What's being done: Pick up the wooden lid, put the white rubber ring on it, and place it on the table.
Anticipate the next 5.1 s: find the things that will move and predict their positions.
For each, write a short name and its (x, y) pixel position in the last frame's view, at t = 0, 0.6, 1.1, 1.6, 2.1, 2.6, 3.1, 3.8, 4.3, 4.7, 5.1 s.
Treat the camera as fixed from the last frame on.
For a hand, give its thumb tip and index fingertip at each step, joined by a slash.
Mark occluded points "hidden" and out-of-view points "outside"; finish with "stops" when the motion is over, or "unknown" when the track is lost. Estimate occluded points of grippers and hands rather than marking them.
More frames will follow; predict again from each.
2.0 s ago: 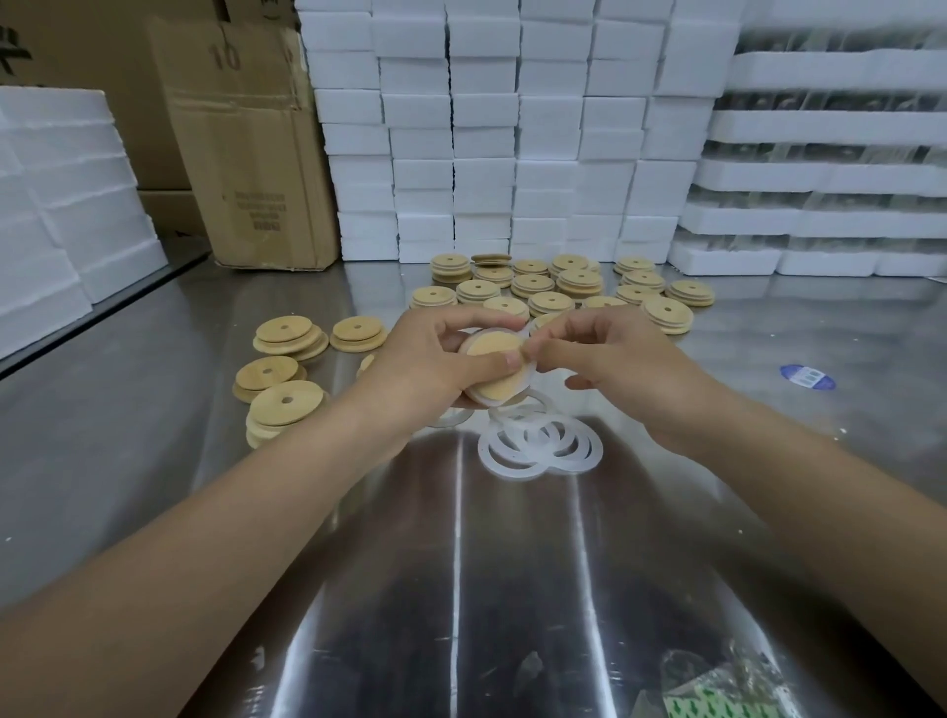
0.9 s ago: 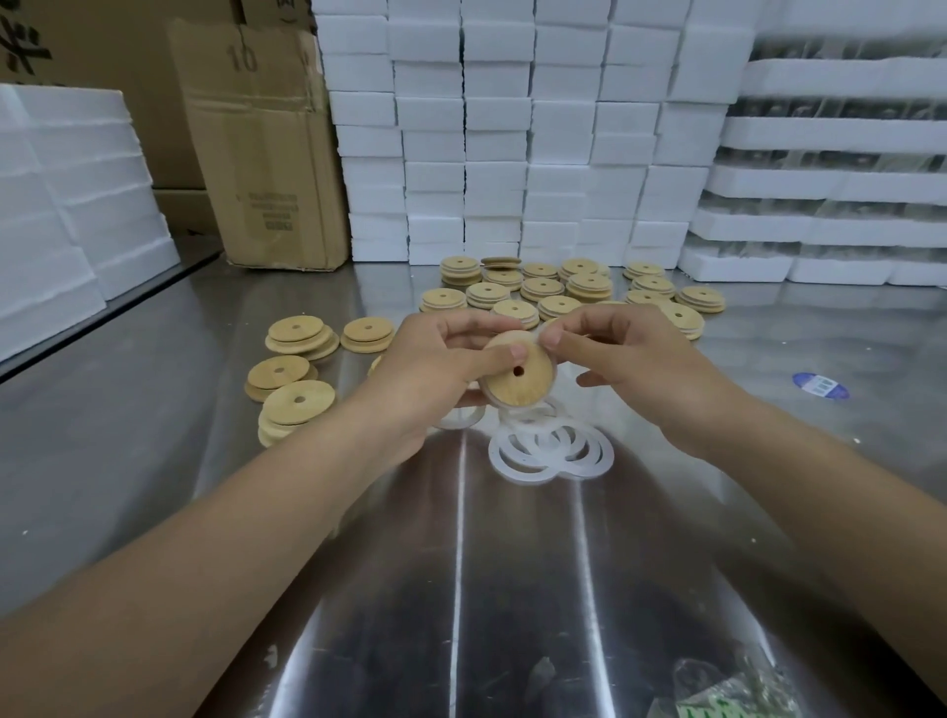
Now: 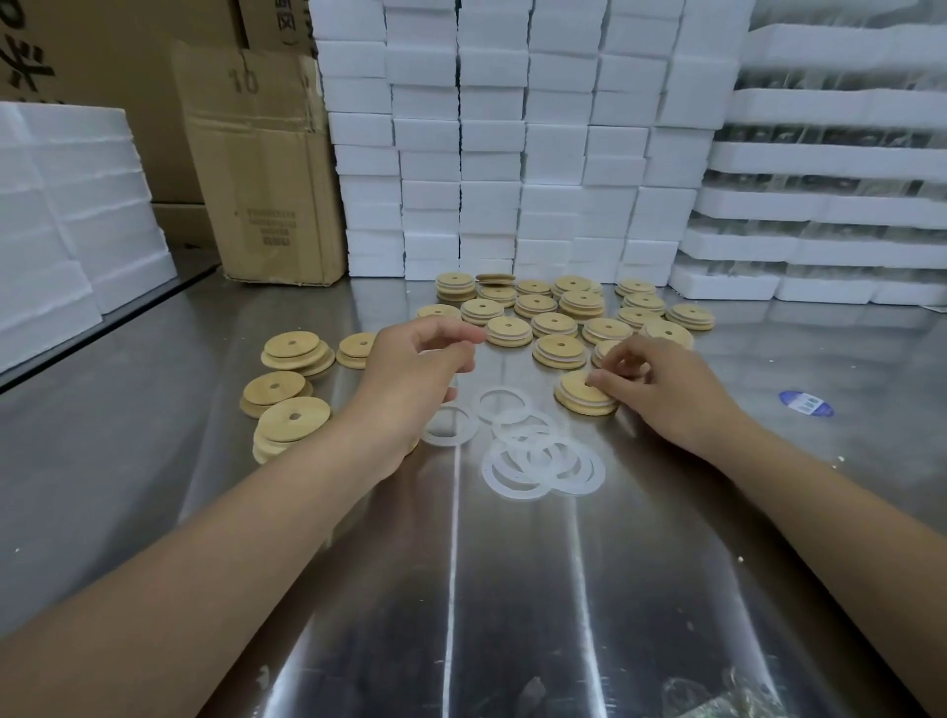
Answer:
round wooden lid: (586, 392) (605, 373) (622, 355) (622, 355) (622, 355) (622, 355) hidden hidden hidden hidden hidden
white rubber ring: (586, 395) hidden hidden (622, 359) (622, 359) (622, 359) hidden hidden hidden hidden hidden
round wooden lid: (293, 348) hidden hidden (335, 312) (476, 354) (485, 365) (519, 390) (518, 388) (523, 396) (521, 395) (517, 385)
white rubber ring: (502, 404) (502, 404) (502, 404) (502, 404) (509, 419) (524, 405) (523, 388) (518, 388) (520, 395) (526, 395) (517, 386)
left hand: (465, 344)/(484, 337) (377, 275)/(397, 266) (342, 360)/(341, 339) (351, 327)/(349, 281) (513, 342)/(464, 326) (473, 354)/(490, 324) (538, 376)/(535, 342) (515, 370)/(537, 349) (509, 375)/(531, 353) (506, 373)/(531, 358) (491, 380)/(516, 340)
right hand: (591, 375)/(606, 374) (585, 374)/(577, 371) (570, 391)/(561, 395) (545, 393)/(536, 389) (524, 416)/(538, 423) (534, 408)/(526, 377) (536, 376)/(536, 338) (533, 375)/(537, 369) (546, 375)/(546, 376) (550, 398)/(552, 399) (545, 384)/(551, 383)

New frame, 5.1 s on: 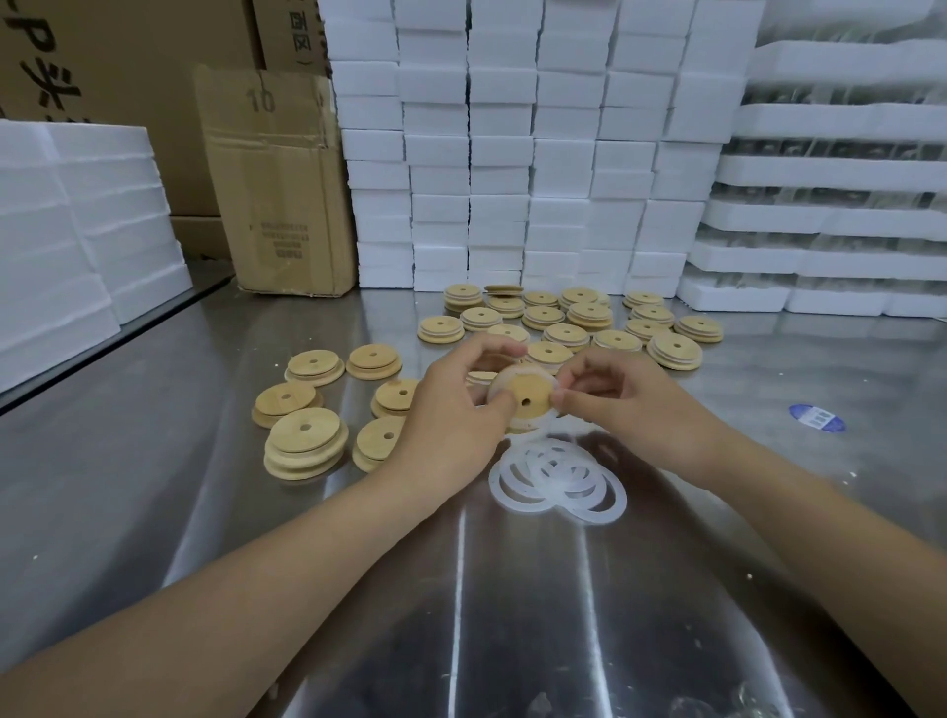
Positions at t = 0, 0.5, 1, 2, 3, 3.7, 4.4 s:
round wooden lid: (524, 398) (537, 415) (520, 406) (524, 397) (513, 374) (588, 389) (593, 369)
white rubber ring: (524, 398) (539, 416) (522, 407) (524, 397) (513, 373) (588, 392) (593, 372)
left hand: (498, 392)/(523, 353) (533, 397)/(539, 363) (539, 393)/(541, 361) (527, 377)/(524, 356) (506, 351)/(508, 335) (326, 338)/(327, 331) (341, 454)/(342, 401)
right hand: (551, 396)/(558, 396) (558, 387)/(560, 397) (552, 399)/(557, 408) (558, 395)/(563, 400) (551, 392)/(549, 390) (578, 384)/(591, 400) (562, 405)/(566, 420)

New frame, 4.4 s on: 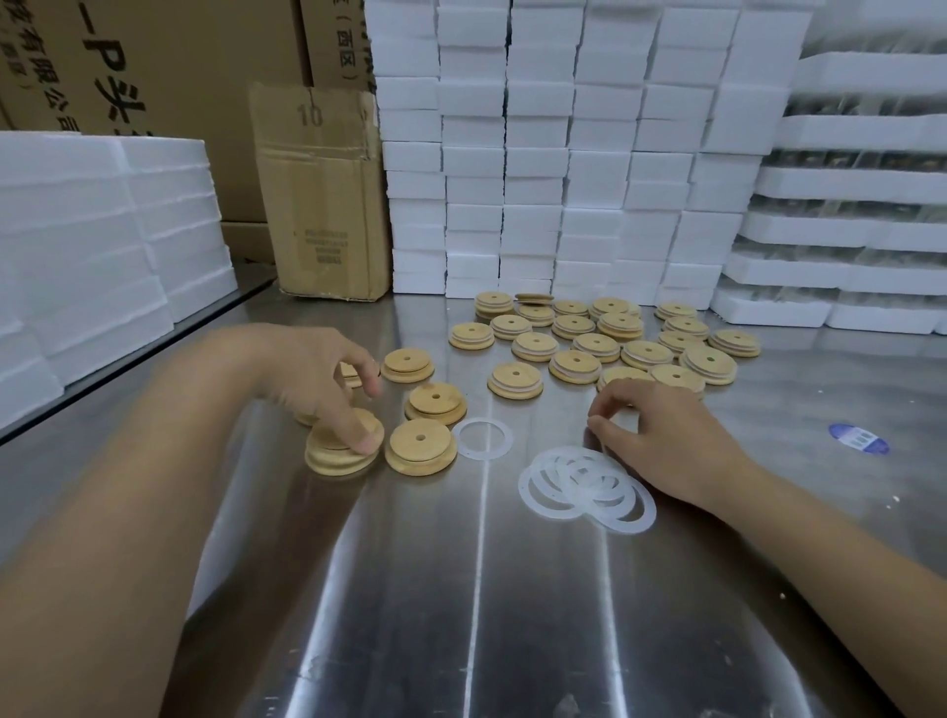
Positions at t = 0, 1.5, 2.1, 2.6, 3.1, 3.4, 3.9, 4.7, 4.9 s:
round wooden lid: (346, 435) (568, 393) (572, 419) (574, 420) (568, 426) (555, 431) (558, 414) (559, 414) (564, 401)
white rubber ring: (586, 478) (577, 405) (570, 419) (577, 415) (570, 427) (554, 430) (556, 414) (560, 416) (564, 401)
left hand: (377, 453)/(379, 403) (574, 387)/(579, 381) (553, 398)/(571, 398) (549, 397)/(573, 396) (566, 424)/(577, 372) (571, 416)/(576, 386) (563, 401)/(567, 372) (568, 398)/(565, 377) (569, 384)/(564, 360)
right hand: (592, 415)/(596, 430) (583, 383)/(585, 384) (577, 386)/(578, 391) (603, 404)/(604, 414) (593, 404)/(593, 411) (577, 404)/(580, 415) (591, 405)/(594, 412) (592, 391)/(593, 403) (603, 381)/(594, 393)

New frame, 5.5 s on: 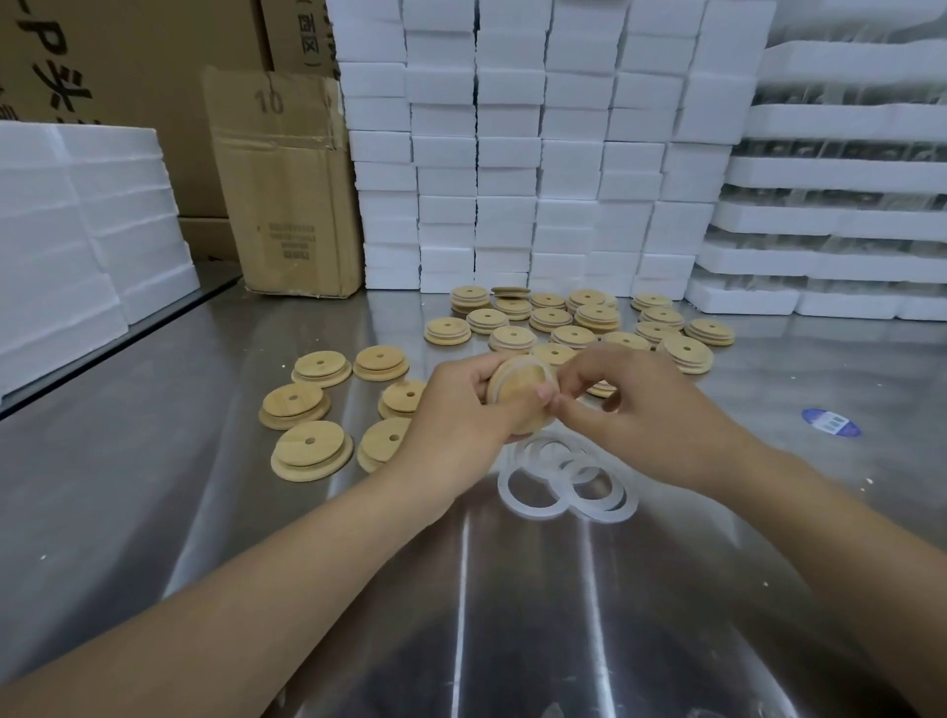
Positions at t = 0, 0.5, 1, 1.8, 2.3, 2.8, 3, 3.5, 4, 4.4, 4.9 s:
round wooden lid: (522, 394) (533, 381) (509, 354) (534, 375) (537, 388) (560, 382) (632, 357) (594, 334) stops
white rubber ring: (522, 394) (537, 384) (509, 356) (534, 378) (537, 390) (560, 384) (631, 360) (593, 335) stops
left hand: (546, 388)/(548, 375) (533, 349)/(561, 361) (529, 352)/(534, 339) (524, 396)/(540, 369) (552, 397)/(551, 369) (525, 372)/(524, 341) (474, 338)/(489, 325) (448, 321)/(467, 310) (440, 317)/(464, 308) (435, 388)/(429, 372) (440, 400)/(425, 372)
right hand: (551, 400)/(566, 415) (578, 357)/(572, 384) (523, 393)/(525, 424) (539, 395)/(506, 377) (547, 388)/(563, 377) (573, 360)/(574, 340) (653, 338)/(668, 342) (624, 372)/(641, 377) (602, 380)/(607, 359) (605, 386)/(610, 364) (561, 409)/(553, 419)

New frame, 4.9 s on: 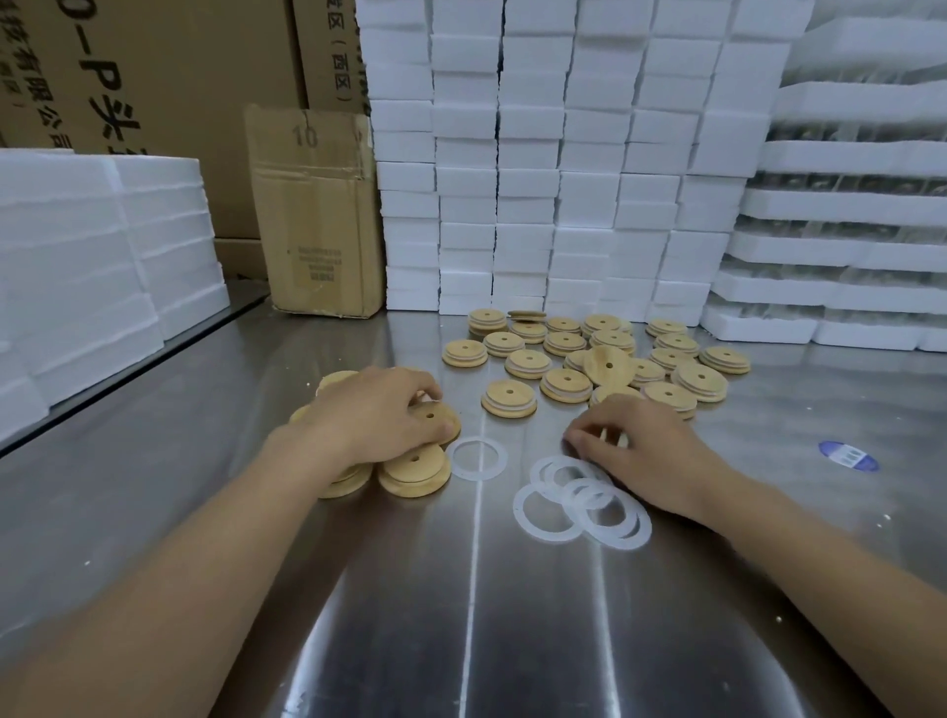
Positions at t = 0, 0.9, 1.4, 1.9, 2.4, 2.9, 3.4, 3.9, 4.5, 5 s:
round wooden lid: (432, 423) (479, 380) (532, 423) (537, 428) (530, 437) (515, 437) (522, 444) (504, 430) (536, 416) (526, 435)
white rubber ring: (476, 457) (536, 446) (534, 431) (537, 437) (531, 430) (520, 433) (522, 445) (507, 428) (538, 413) (527, 430)
left hand: (458, 422)/(443, 394) (489, 388)/(482, 353) (531, 383)/(543, 402) (549, 425)/(553, 386) (538, 418)/(560, 403) (517, 414)/(537, 394) (539, 439)/(547, 416) (527, 421)/(521, 403) (536, 397)/(531, 387) (545, 422)/(547, 398)
right hand: (575, 434)/(567, 444) (509, 450)/(519, 458) (525, 424)/(513, 425) (548, 412)/(552, 401) (556, 415)/(561, 415) (550, 446)/(557, 447) (543, 429)/(547, 433) (542, 427)/(556, 440) (568, 400)/(574, 414) (560, 419)/(566, 424)

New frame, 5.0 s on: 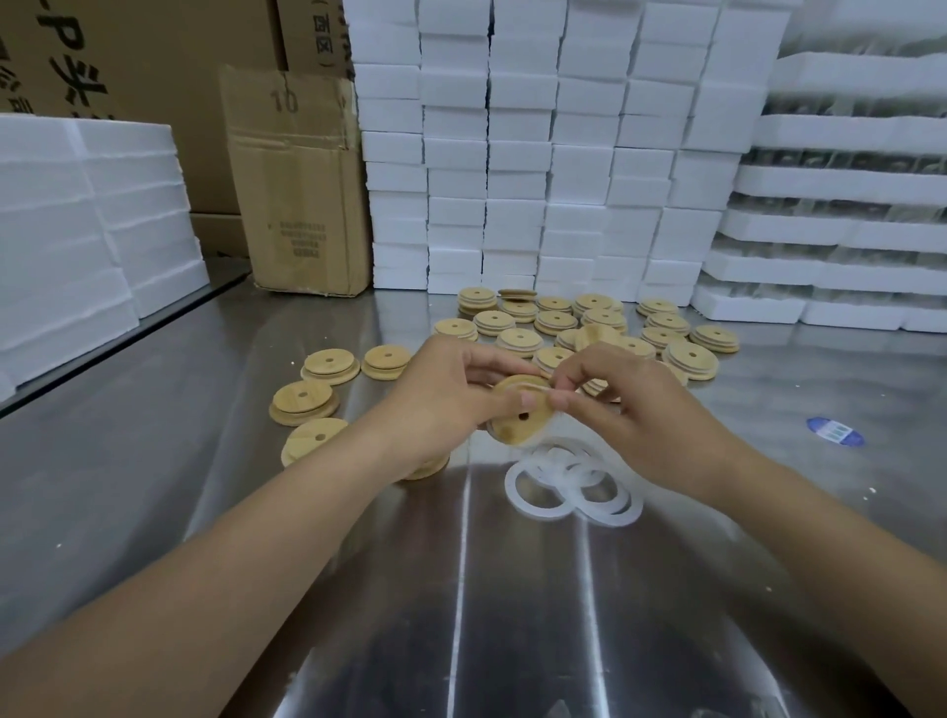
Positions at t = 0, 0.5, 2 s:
round wooden lid: (519, 410) (526, 394) (519, 384)
white rubber ring: (519, 407) (526, 394) (520, 387)
left hand: (538, 398)/(540, 375) (532, 378)/(530, 359) (519, 363)/(528, 346)
right hand: (553, 396)/(559, 401) (557, 387)/(563, 394) (556, 396)/(554, 368)

